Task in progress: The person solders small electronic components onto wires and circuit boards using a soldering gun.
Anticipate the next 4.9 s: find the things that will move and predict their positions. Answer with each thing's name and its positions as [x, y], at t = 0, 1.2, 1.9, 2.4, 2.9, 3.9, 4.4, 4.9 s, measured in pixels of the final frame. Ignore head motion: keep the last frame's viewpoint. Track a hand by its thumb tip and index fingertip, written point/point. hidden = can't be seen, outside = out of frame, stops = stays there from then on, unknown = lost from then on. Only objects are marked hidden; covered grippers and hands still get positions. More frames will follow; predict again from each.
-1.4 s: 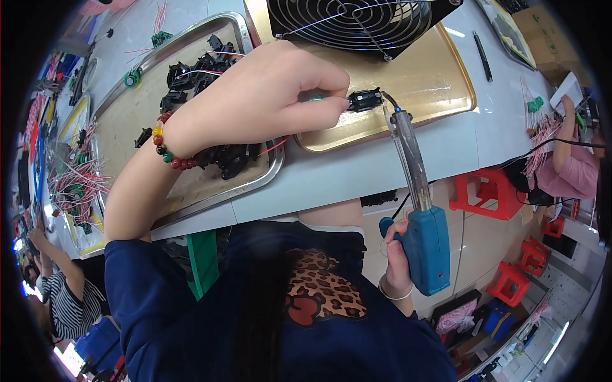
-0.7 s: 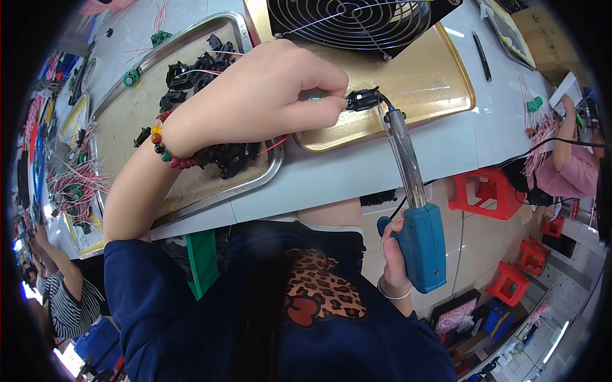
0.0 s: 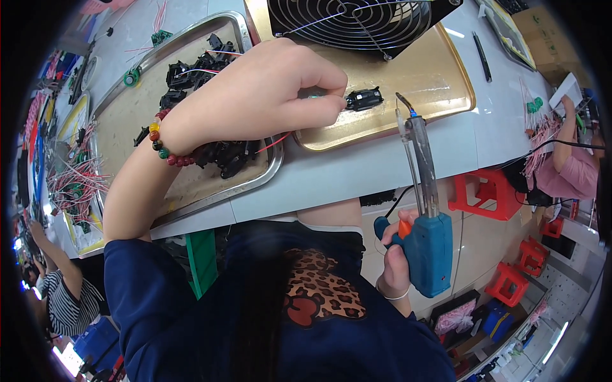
green circuit board with wires and speaker: [314, 95] [314, 89] [321, 45] hidden hidden hidden hidden [318, 58]
left hand: [333, 104]/[307, 103] [322, 101]/[329, 102] [329, 87]/[327, 76] [319, 80]/[319, 72] [325, 86]/[320, 77] [331, 92]/[324, 84] [332, 92]/[325, 85] [326, 72]/[319, 48]
right hand: [387, 245]/[399, 217] [392, 248]/[408, 215] [394, 245]/[410, 211] [389, 240]/[395, 219] [387, 235]/[392, 226] [390, 248]/[402, 205] [397, 250]/[415, 208] [400, 251]/[418, 211]

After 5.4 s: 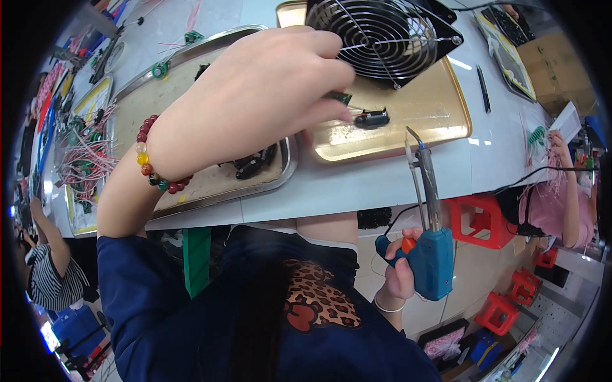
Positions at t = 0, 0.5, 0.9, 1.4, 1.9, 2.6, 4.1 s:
blue soldering gun: [432, 256] [442, 241] [437, 236] [439, 244] stops
green circuit board with wires and speaker: [338, 97] [72, 82] hidden hidden hidden hidden hidden
black plastic battery holder: [167, 128] [167, 128] [167, 128] [174, 116] [185, 145] [185, 160] [352, 131]
left hand: [336, 105]/[331, 77] [63, 83]/[69, 80] [62, 129]/[53, 124] [186, 123]/[179, 116] [185, 151]/[176, 147] [181, 167]/[175, 163] [191, 113]/[189, 95]
right hand: [396, 264]/[414, 226] [414, 251]/[430, 217] [404, 247]/[421, 211] [408, 250]/[426, 216] stops

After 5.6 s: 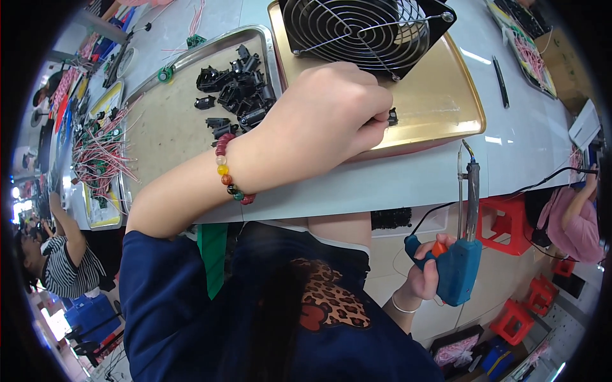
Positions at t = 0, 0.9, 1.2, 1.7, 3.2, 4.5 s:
blue soldering gun: [459, 265] [454, 256] [452, 252] [451, 248] [457, 264] [450, 267]
green circuit board with wires and speaker: [193, 41] [193, 41] [180, 35] [189, 124] [196, 113] [296, 115]
left hand: [378, 121]/[370, 114] [182, 61]/[171, 65] [164, 55]/[164, 60] [164, 144]/[164, 131] [211, 125]/[211, 125] [309, 136]/[304, 132]

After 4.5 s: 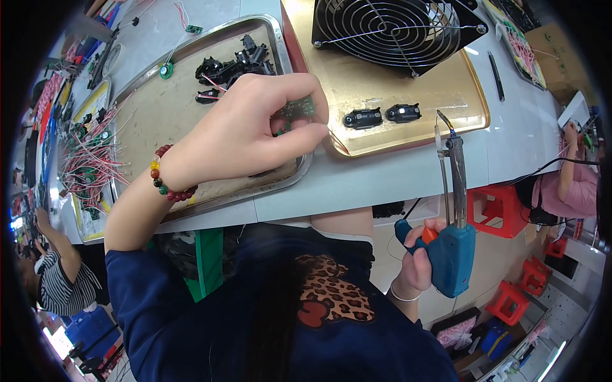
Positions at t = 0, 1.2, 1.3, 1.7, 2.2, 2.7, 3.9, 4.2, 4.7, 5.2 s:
blue soldering gun: [452, 253] [447, 256] [447, 256] [445, 255] [446, 254] [439, 259] [421, 261] [419, 261] [411, 259] [409, 260]
green circuit board with wires and speaker: [299, 109] [290, 115] [287, 113] [288, 117] [287, 115] [303, 91] stops
left hand: [314, 130]/[307, 127] [308, 129]/[307, 126] [301, 125]/[301, 121] [298, 131]/[300, 123] [297, 129]/[299, 124] [337, 97]/[312, 106] [337, 95]/[312, 106] stops
right hand: [417, 252]/[436, 217] [411, 258]/[428, 221] [410, 257]/[427, 222] [407, 254]/[426, 220] [407, 253]/[428, 218] [404, 257]/[422, 227] [380, 257]/[386, 246] [376, 257]/[383, 246] [370, 255]/[378, 245] [369, 254]/[376, 239]

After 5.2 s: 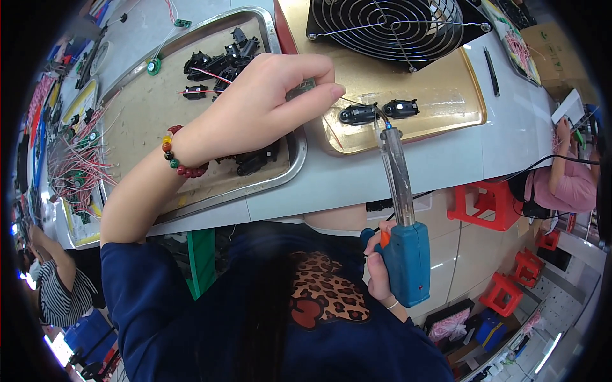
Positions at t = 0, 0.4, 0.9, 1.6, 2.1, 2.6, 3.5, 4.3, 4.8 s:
blue soldering gun: [408, 256] [414, 260] [421, 258] [419, 254] [417, 254] [426, 249] [438, 257] [449, 240] [444, 239]
green circuit board with wires and speaker: [301, 87] [302, 87] [306, 87] [316, 76] [324, 67] [324, 67] [321, 66] hidden hidden
right hand: [368, 250]/[375, 236] [374, 257]/[380, 232] [378, 258]/[392, 224] [377, 251]/[390, 235] [377, 251]/[393, 232] [386, 254]/[389, 241] [399, 263]/[414, 225] [418, 248]/[434, 210] [410, 245]/[427, 209]

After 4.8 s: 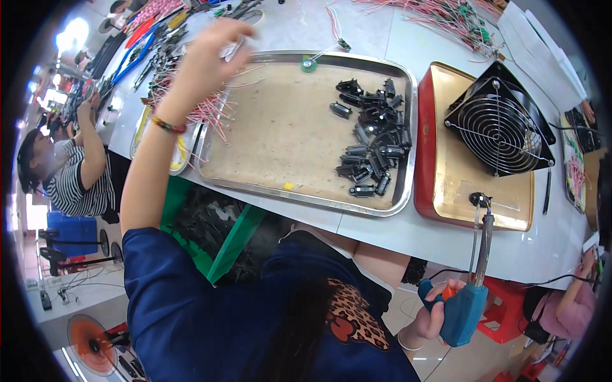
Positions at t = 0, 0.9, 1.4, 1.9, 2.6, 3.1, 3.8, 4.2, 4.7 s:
blue soldering gun: [464, 308] [467, 329] [465, 321] [462, 320] [463, 322] [459, 317] [462, 317] [457, 319] [459, 314]
green circuit board with wires and speaker: [344, 45] [344, 45] [344, 45] [330, 16] [445, 146] [456, 168] [447, 155] [446, 159] [438, 163]
black plastic battery holder: [340, 110] [355, 101] [320, 122] [320, 122] hidden hidden hidden hidden hidden
left hand: [248, 56]/[249, 41] [355, 105]/[351, 93] [323, 41]/[316, 36] [325, 20]/[321, 12] [456, 165]/[443, 162] [465, 185]/[457, 174] [454, 172]/[450, 169] [457, 177]/[448, 173] [467, 176]/[445, 170]
right hand: [437, 305]/[461, 281] [442, 319]/[468, 299] [441, 313]/[468, 293] [437, 312]/[465, 292] [437, 311]/[461, 288] [434, 309]/[457, 287] [436, 308]/[462, 287] [435, 306]/[455, 288] [440, 297]/[446, 288]

